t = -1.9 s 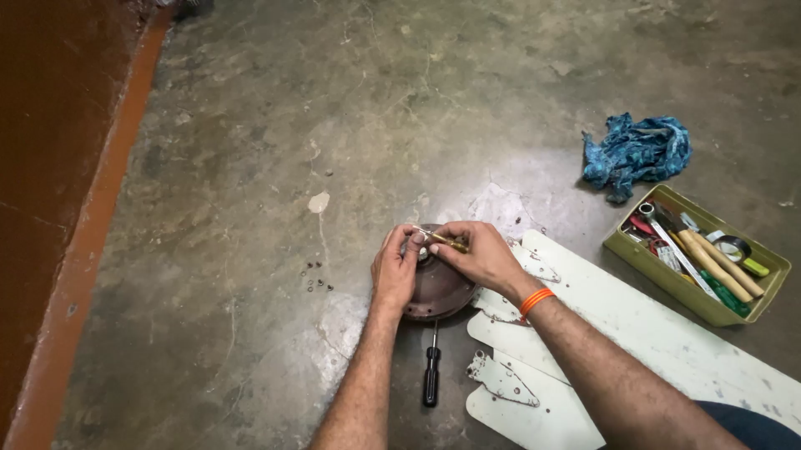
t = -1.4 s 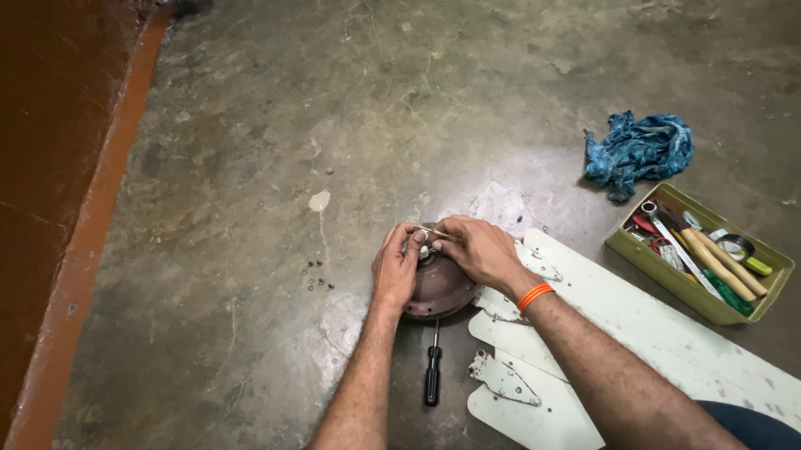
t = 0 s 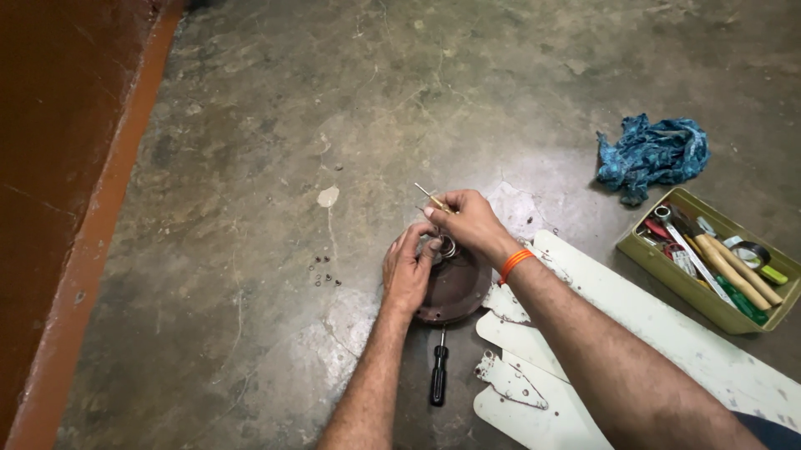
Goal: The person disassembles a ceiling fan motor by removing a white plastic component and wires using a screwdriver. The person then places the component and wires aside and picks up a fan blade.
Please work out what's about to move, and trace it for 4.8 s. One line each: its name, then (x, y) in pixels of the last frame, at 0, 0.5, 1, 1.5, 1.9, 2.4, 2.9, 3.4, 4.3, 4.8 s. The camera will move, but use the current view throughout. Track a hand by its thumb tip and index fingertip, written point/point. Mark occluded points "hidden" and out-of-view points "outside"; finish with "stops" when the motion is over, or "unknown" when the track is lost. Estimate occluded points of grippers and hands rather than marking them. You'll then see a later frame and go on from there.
yellow-handled tester screwdriver: (438, 202) (458, 209) (489, 220) (471, 245) (476, 250) (462, 265) (463, 269) (460, 268) (451, 265) (452, 261)
round brown ceiling fan motor: (449, 283) (446, 278) (448, 276) (444, 279) (444, 273) stops
left hand: (440, 240)/(432, 229) (435, 236)/(429, 230) (432, 233)/(429, 231) (433, 232)/(430, 232) (432, 230)/(428, 230) (424, 223)/(424, 227) (420, 222)/(422, 229) (421, 222)/(423, 229) stops
right hand: (429, 211)/(429, 217) (446, 214)/(443, 221) (468, 222)/(467, 220) (452, 251)/(450, 240) (483, 257)/(474, 244) (469, 274)/(468, 263) (459, 274)/(459, 260) (458, 273)/(455, 260) (459, 268)/(456, 270) (455, 268)/(453, 258)

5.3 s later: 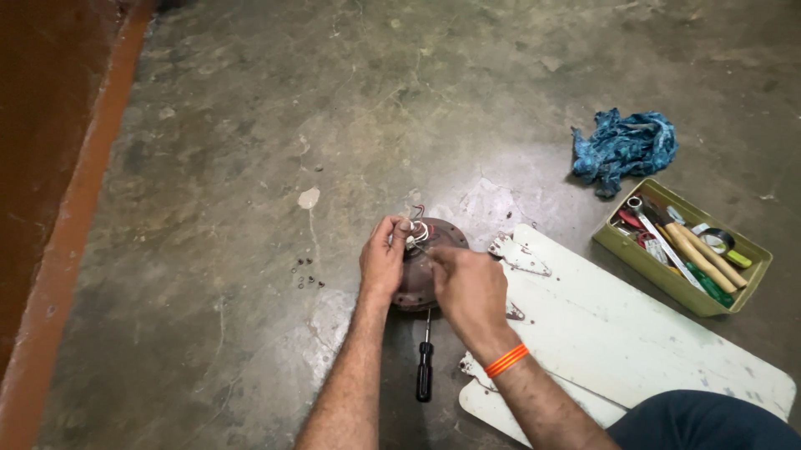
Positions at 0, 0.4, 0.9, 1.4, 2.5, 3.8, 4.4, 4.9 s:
right hand: (434, 261)/(429, 250) (436, 259)/(438, 260) (434, 266)/(432, 254) (434, 266)/(438, 253) (442, 265)/(436, 254) (437, 261)/(447, 277) (429, 264)/(439, 255) (431, 263)/(435, 256)

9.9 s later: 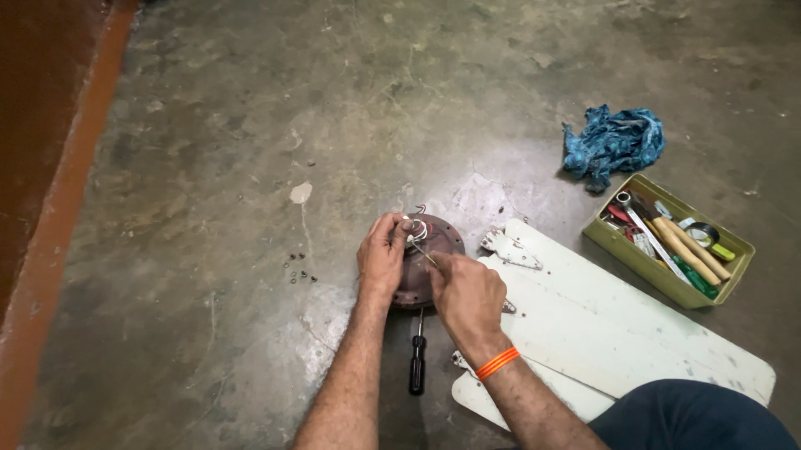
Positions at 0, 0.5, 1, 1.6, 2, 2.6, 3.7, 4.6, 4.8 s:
yellow-handled tester screwdriver: (431, 260) (435, 263) (443, 257) (433, 240) (432, 234) (454, 214) (469, 218) (436, 261) (435, 260)
right hand: (431, 267)/(432, 257) (431, 266)/(435, 256) (438, 261)/(445, 252) (423, 249)/(424, 233) (422, 243)/(424, 233) (442, 216)/(437, 217) (469, 227)/(454, 222) (434, 264)/(434, 249) (434, 264)/(433, 250)

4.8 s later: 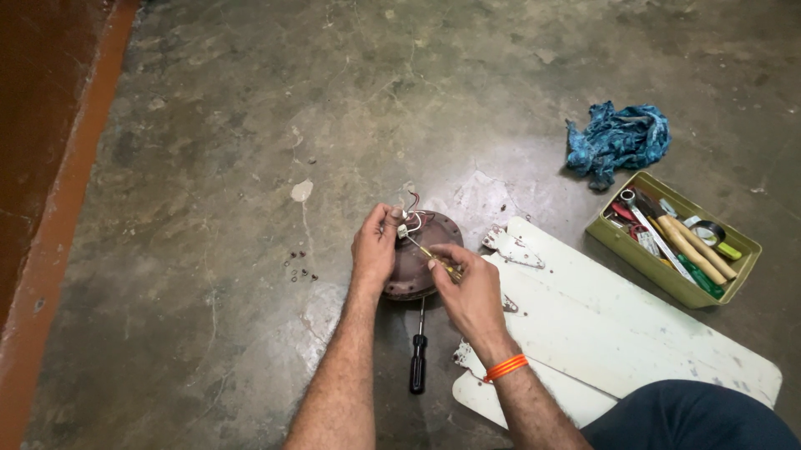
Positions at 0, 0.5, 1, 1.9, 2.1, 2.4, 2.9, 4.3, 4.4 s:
yellow-handled tester screwdriver: (436, 259) (431, 256) (427, 251) (424, 249) (419, 245) (418, 246) (422, 248) (426, 252) (431, 256)

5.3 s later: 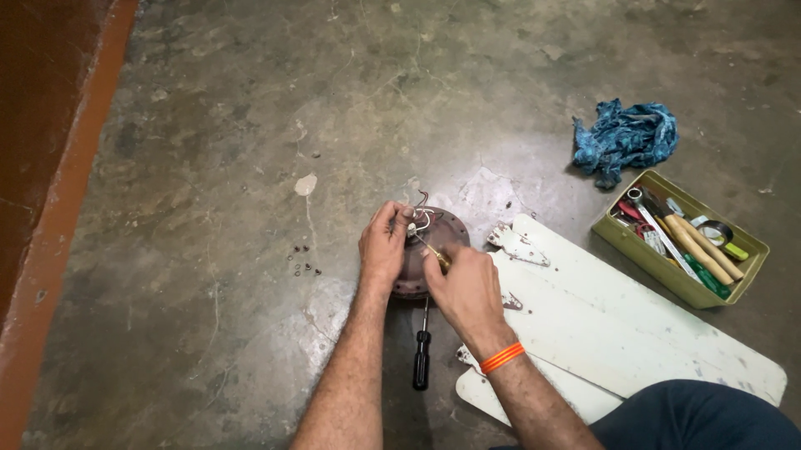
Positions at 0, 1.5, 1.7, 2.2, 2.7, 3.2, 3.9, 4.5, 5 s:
yellow-handled tester screwdriver: (437, 255) (441, 256) (432, 249) (441, 257) (464, 245) (461, 243) (460, 237) (453, 236) (452, 235)
round brown ceiling fan motor: (421, 254) (423, 256) (422, 256) (422, 255) (428, 260) (427, 269) stops
left hand: (410, 207)/(405, 213) (413, 209)/(406, 215) (413, 210)/(407, 215) (415, 213)/(410, 214) (424, 227)/(414, 222) (422, 234)/(414, 224) (419, 244)/(412, 230) (418, 240)/(415, 229) (421, 249)/(414, 231)
right hand: (430, 255)/(443, 262) (441, 257)/(439, 249) (437, 254)/(440, 252) (438, 266)/(441, 250) (453, 246)/(456, 238) (443, 251)/(440, 240) (446, 247)/(441, 241) (440, 245)/(434, 248) (439, 245)/(437, 254)

